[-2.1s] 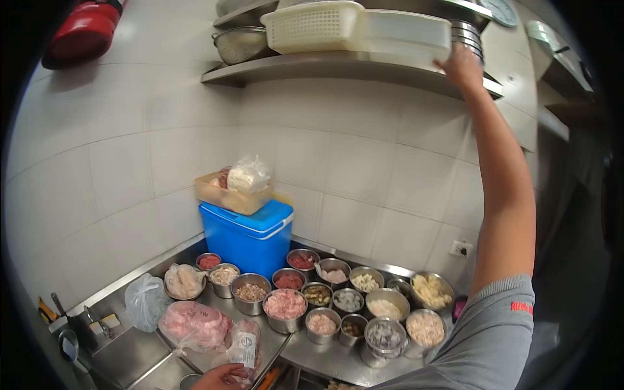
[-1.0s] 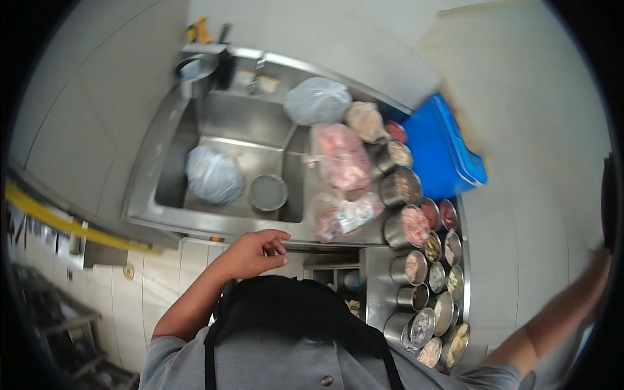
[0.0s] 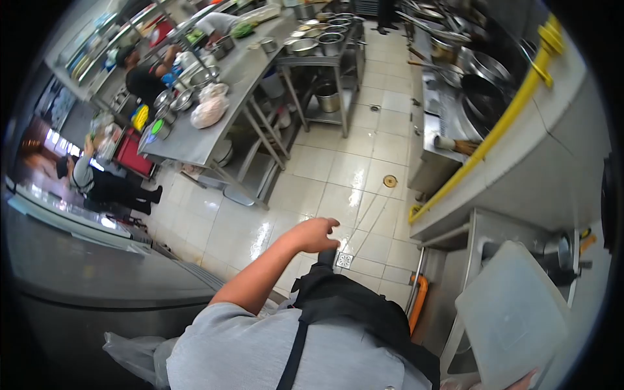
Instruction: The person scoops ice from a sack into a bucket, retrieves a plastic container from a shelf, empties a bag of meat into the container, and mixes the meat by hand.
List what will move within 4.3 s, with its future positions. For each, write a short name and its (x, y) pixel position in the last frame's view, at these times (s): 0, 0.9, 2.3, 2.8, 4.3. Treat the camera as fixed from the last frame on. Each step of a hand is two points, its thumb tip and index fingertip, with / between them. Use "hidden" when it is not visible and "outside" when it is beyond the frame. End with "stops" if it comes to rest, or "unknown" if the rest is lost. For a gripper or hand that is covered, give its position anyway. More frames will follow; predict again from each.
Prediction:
translucent plastic container: (511, 314) (289, 103) (216, 100) stops
clear plastic meat bag: (209, 112) (181, 88) (180, 68) (193, 62) (188, 69)
raw pink meat pieces: (209, 113) (182, 88) (181, 68) (194, 62) (190, 69)
left hand: (337, 245)/(336, 223) (198, 111)/(194, 105) (205, 84)/(205, 89) (207, 99)/(203, 97) (212, 100)/(212, 98)
right hand: (530, 356)/(532, 349) (286, 107)/(293, 94) (208, 88)/(209, 85) (224, 84)/(225, 85) (217, 98)/(219, 96)

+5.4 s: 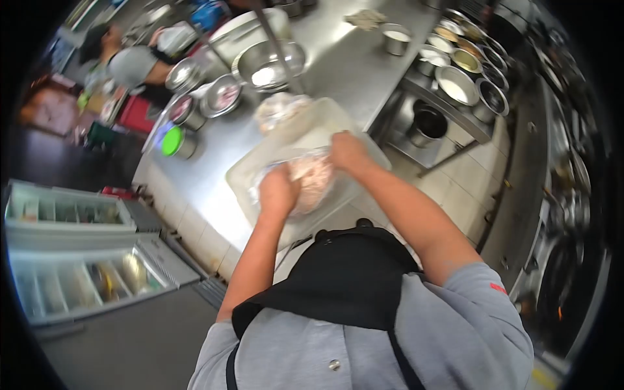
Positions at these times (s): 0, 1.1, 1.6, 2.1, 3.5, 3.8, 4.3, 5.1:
clear plastic meat bag: (304, 180) (285, 169) (282, 158) (286, 158) (290, 186) (286, 188) (250, 182) (228, 175)
raw pink meat pieces: (309, 183) (289, 173) (291, 167) (294, 169) (302, 184) (299, 185) (259, 178) (242, 171)
left hand: (294, 179)/(287, 173) (260, 185)/(261, 183) (248, 168)/(246, 164) (255, 180)/(251, 175) (230, 169)/(231, 166) (250, 195)/(268, 201) (233, 207)/(247, 189) (200, 202)/(213, 174)
right hand: (332, 154)/(336, 146) (303, 134)/(293, 135) (290, 132)/(273, 145) (306, 120)/(296, 118) (314, 202)/(324, 192) (307, 205)/(309, 192) (253, 237)/(250, 230) (251, 125)/(252, 127)

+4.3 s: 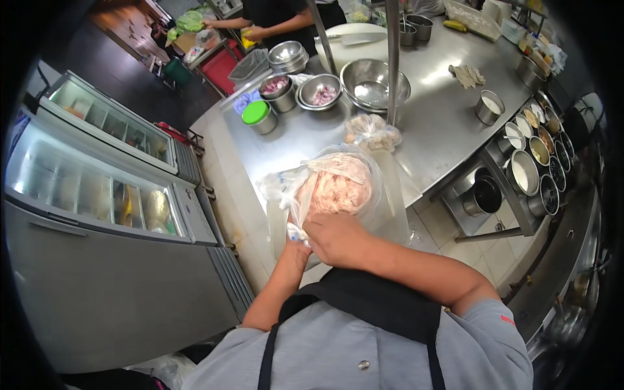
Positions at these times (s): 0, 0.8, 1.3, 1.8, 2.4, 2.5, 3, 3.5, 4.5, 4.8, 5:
clear plastic meat bag: (327, 187) (311, 173) (317, 178) (325, 184) (320, 199) (313, 185) (320, 165) (314, 164) (302, 151) (327, 164) (314, 177)
raw pink meat pieces: (335, 187) (328, 173) (332, 187) (328, 212) (338, 218) (344, 216) (322, 205) (328, 207) (321, 202) stops
left hand: (297, 201)/(316, 191) (273, 184)/(292, 163) (287, 166)/(309, 155) (315, 161)/(310, 157) (314, 198)/(304, 189) (311, 185)/(304, 178) (312, 153)/(317, 145) (313, 162)/(313, 154) (289, 154)/(277, 135) (341, 199)/(324, 173) (313, 207)/(282, 195)
right hand: (314, 239)/(313, 231) (355, 140)/(352, 140) (323, 150)/(316, 153) (327, 195)/(327, 183) (305, 187)/(309, 178) (318, 185)/(311, 164) (327, 185)/(319, 160) (317, 160)/(315, 147) (330, 177)/(324, 159) (325, 170)/(323, 155) (319, 169)/(312, 161)

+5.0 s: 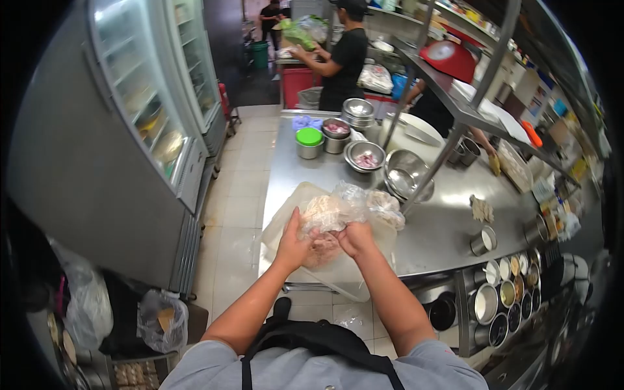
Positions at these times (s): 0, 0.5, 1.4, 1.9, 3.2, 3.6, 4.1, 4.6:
clear plastic meat bag: (333, 211) (186, 270) hidden hidden hidden hidden hidden hidden
raw pink meat pieces: (320, 242) (320, 242) (320, 242) (320, 242) (320, 242) (320, 242) (315, 234) (348, 254)
left hand: (318, 231)/(301, 208) (189, 272)/(179, 261) (192, 292)/(192, 287) (208, 276)/(209, 272) (228, 246)/(228, 243) (282, 196)/(282, 188) (293, 202)/(291, 190) (289, 206)/(293, 192)
right hand: (342, 208)/(339, 199) (195, 291)/(190, 252) (261, 286)/(262, 277) (310, 268)/(316, 265) (320, 297)/(316, 295) (336, 277)/(332, 278) (315, 231)/(336, 213) (348, 248)/(367, 239)

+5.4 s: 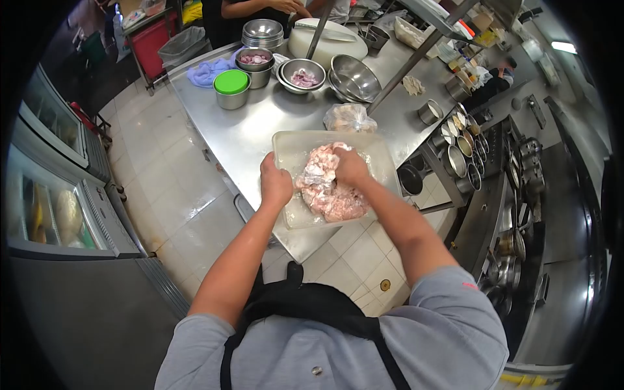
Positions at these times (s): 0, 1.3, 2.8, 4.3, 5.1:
right hand: (337, 171)/(336, 153) (321, 169)/(329, 133) (335, 184)/(319, 153) (335, 169)/(325, 157) (321, 192)/(316, 183)

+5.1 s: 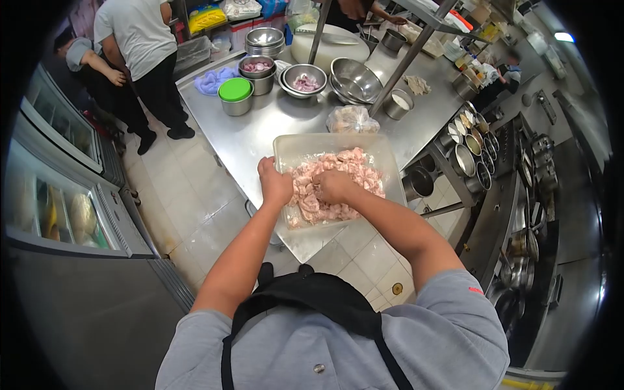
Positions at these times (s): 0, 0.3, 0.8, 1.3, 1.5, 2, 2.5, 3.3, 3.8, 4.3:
raw pink meat pieces: (334, 185) (333, 192) (333, 191) (320, 197) (326, 193) (314, 186) (321, 183) (350, 180) (345, 186) (341, 183)
right hand: (322, 193)/(318, 184) (319, 177)/(318, 167) (328, 173)/(336, 155) (298, 178)/(305, 154) (327, 182)/(327, 167) (326, 184)/(328, 177) (329, 200)/(335, 190) (300, 215)/(291, 189) (326, 173)/(321, 162) (352, 193)/(359, 159)

